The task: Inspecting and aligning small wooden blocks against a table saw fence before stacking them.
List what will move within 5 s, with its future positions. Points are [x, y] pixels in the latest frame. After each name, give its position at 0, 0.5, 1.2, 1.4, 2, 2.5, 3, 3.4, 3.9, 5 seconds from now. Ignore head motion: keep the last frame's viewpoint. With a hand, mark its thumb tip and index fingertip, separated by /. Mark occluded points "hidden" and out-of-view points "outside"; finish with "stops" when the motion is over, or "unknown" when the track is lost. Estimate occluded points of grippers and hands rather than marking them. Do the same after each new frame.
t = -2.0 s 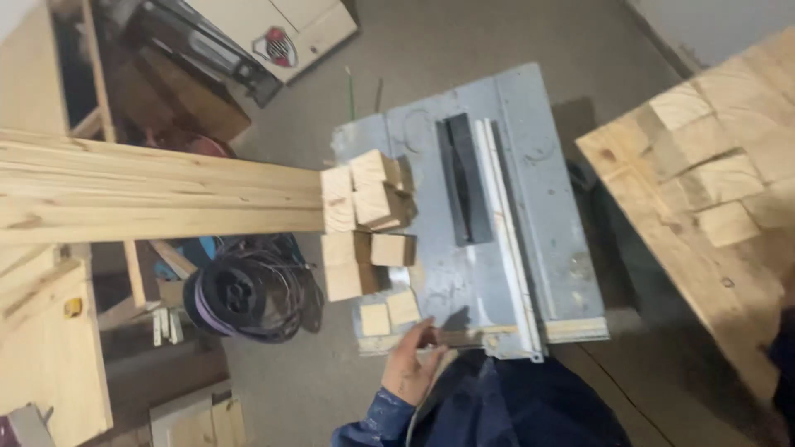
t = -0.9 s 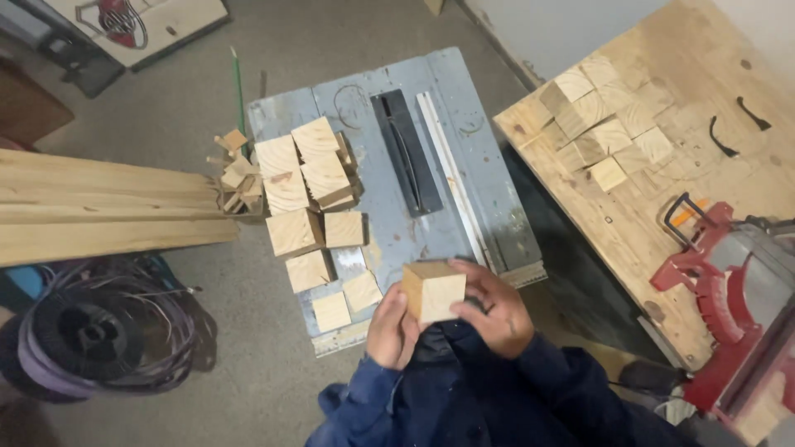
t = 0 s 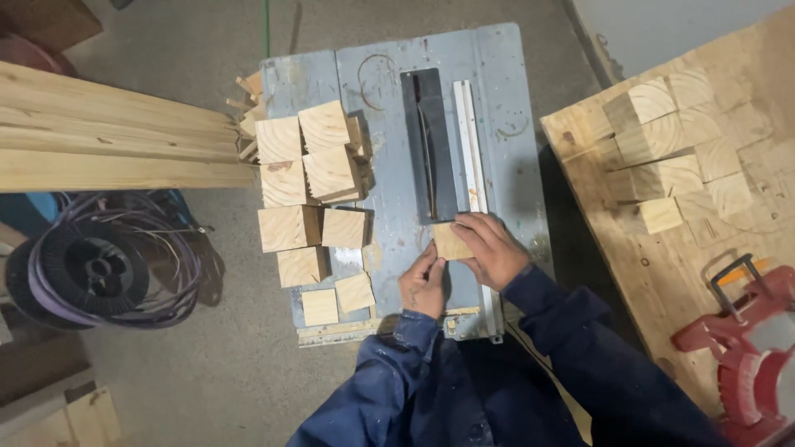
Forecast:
pale wooden block: [453, 240] [450, 229] [447, 212] [447, 211] [444, 195] [442, 181] [440, 165] [445, 161] [458, 250] [468, 293]
thin square wood slice: hidden hidden hidden hidden hidden hidden hidden hidden [408, 176] [407, 271]
left hand: [443, 257]/[438, 247] [438, 249]/[433, 238] [418, 307]/[422, 292] [416, 308]/[420, 293] [416, 307]/[420, 296] [416, 306]/[421, 292] [416, 306]/[419, 284] [419, 311]/[421, 293] [417, 305]/[422, 290] [400, 293]/[396, 252]
right hand: [453, 257]/[451, 228] [453, 244]/[451, 220] [457, 227]/[453, 204] [466, 226]/[453, 200] [460, 213]/[450, 188] [461, 200]/[448, 173] [462, 184]/[445, 158] [448, 180]/[444, 154] [465, 269]/[460, 247] [476, 323]/[485, 266]

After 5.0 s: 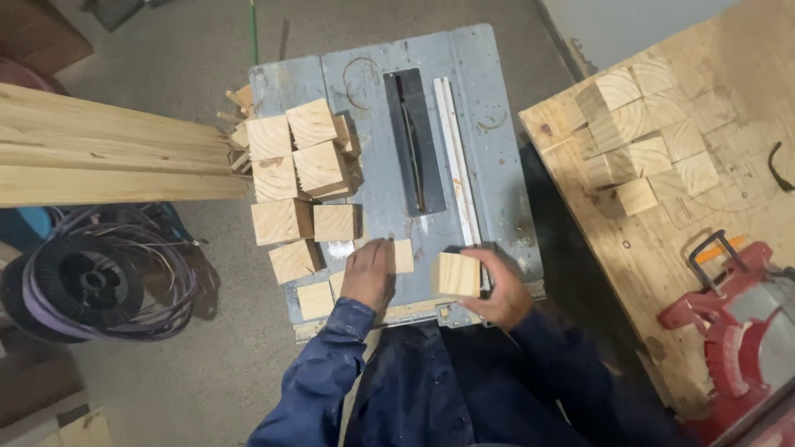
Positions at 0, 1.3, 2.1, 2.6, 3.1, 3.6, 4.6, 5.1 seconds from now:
pale wooden block: [457, 274] [440, 205] [435, 181] [432, 165] [428, 146] [444, 235] [444, 228] [443, 223]
thin square wood slice: [397, 256] [364, 270] [363, 273] [363, 273] [362, 272] [361, 276] [340, 280] [340, 280]
left hand: [393, 282]/[387, 242] [381, 304]/[378, 273] [375, 297]/[377, 275] [376, 283]/[379, 271] [377, 284]/[379, 272] [376, 291]/[378, 275] [431, 262]/[418, 229] [402, 290]/[401, 270]
right hand: [466, 302]/[473, 248] [443, 220]/[439, 200] [437, 196]/[433, 175] [434, 182]/[429, 159] [432, 165]/[426, 139] [449, 251]/[445, 226] [453, 244]/[444, 224] [449, 239]/[442, 219]

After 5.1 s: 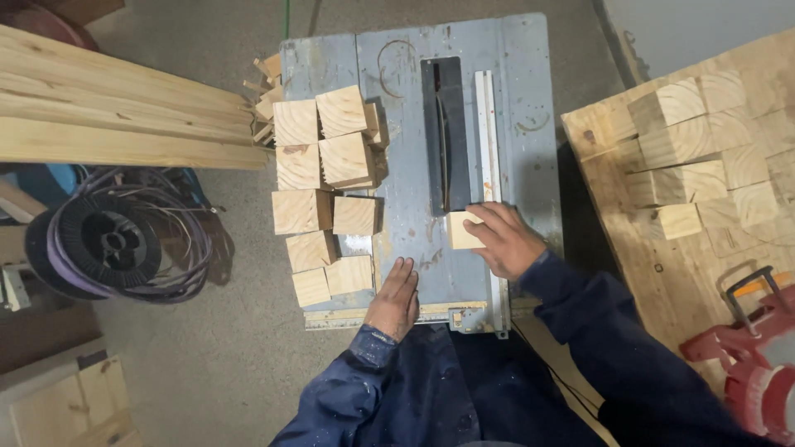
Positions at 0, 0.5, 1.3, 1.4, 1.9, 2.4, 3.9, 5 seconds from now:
pale wooden block: [467, 230] [466, 217] [464, 176] [463, 170] [464, 172] [464, 215] [465, 250] [464, 212]
left hand: [416, 293]/[417, 272] [415, 292]/[418, 273] [414, 289]/[418, 272] [414, 289]/[417, 271] [414, 289]/[417, 271] [414, 293]/[417, 274] [446, 285]/[430, 240] [411, 289]/[413, 264]
right hand: [471, 248]/[466, 226] [469, 233]/[466, 213] [466, 192]/[464, 174] [465, 188]/[463, 168] [466, 189]/[465, 170] [468, 233]/[465, 211] [465, 272]/[467, 235] [463, 232]/[461, 193]

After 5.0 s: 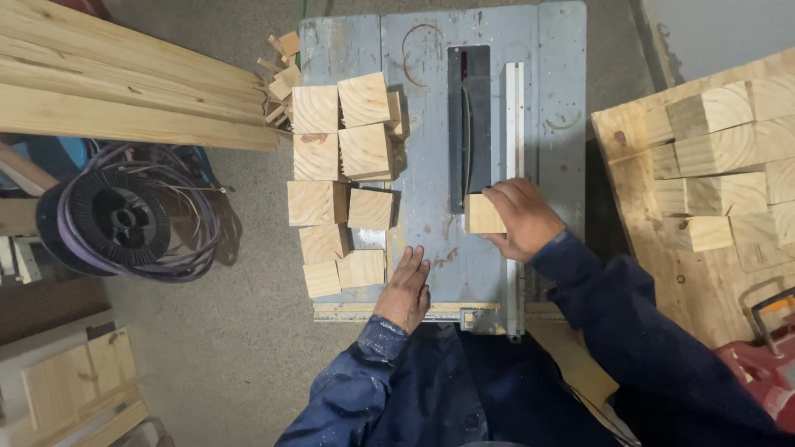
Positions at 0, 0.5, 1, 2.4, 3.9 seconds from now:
pale wooden block: [486, 214] [487, 197] [485, 182] [486, 194] [457, 394]
left hand: [425, 288]/[428, 262] [426, 287]/[429, 262] [426, 287]/[429, 262] [425, 286]/[428, 262] [436, 390]/[453, 355]
right hand: [483, 234]/[485, 193] [485, 218]/[486, 177] [484, 206]/[486, 162] [481, 218]/[483, 173] [475, 407]/[477, 341]

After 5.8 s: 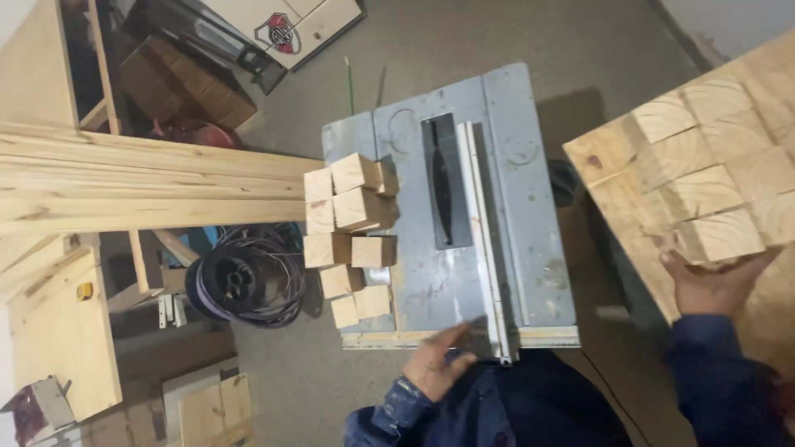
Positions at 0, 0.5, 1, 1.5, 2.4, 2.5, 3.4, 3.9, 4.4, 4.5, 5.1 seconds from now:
pale wooden block: [720, 238] [681, 244] stops
wooden block with a rough brown face: [340, 281] [339, 276] [357, 323] [419, 331] [430, 309] [428, 308] [449, 302] [463, 257] stops
left hand: [473, 361]/[470, 323] [356, 289]/[305, 282] [328, 336]/[344, 320] [392, 332]/[404, 319] [413, 319]/[421, 291] [410, 316]/[420, 292] [401, 322]/[408, 310] [412, 345]/[410, 324] [414, 345]/[416, 328] stops
right hand: [685, 248]/[764, 237] [573, 337]/[610, 315] [427, 358]/[433, 332] [402, 360]/[409, 320] [431, 313]/[433, 283] [432, 318]/[436, 284] [442, 319]/[447, 284] [464, 276]/[459, 242] [464, 273]/[453, 236] stops

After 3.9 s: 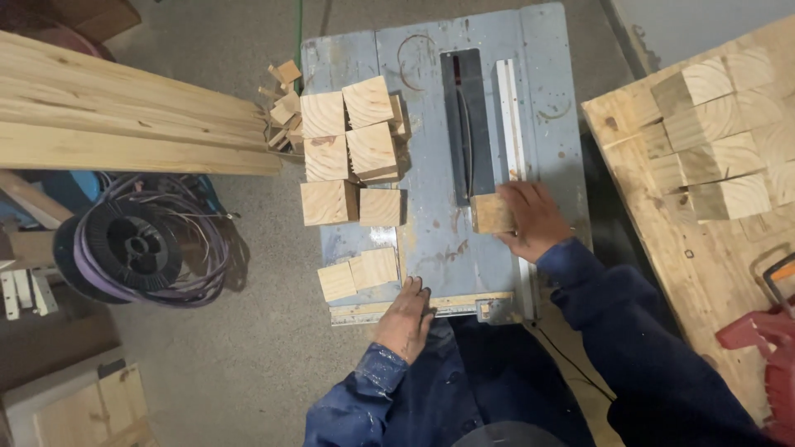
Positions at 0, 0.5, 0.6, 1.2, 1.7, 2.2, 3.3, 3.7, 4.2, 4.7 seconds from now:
wooden block with a rough brown face: [493, 214] [494, 209] [495, 210] [494, 208] [493, 205] [493, 201] [492, 169] [489, 155] [488, 139] [488, 158]
left hand: [433, 314]/[427, 290] [428, 314]/[427, 294] [426, 314]/[427, 295] [425, 312]/[427, 294] [425, 313]/[428, 296] [424, 314]/[426, 295] [420, 314]/[427, 294] stops
right hand: [498, 234]/[500, 195] [498, 231]/[493, 188] [499, 230]/[494, 190] [502, 228]/[493, 186] [502, 230]/[494, 186] [501, 226]/[496, 179] [499, 198]/[495, 150] [498, 181]/[492, 133] [496, 164]/[489, 117] [494, 180]/[488, 137]

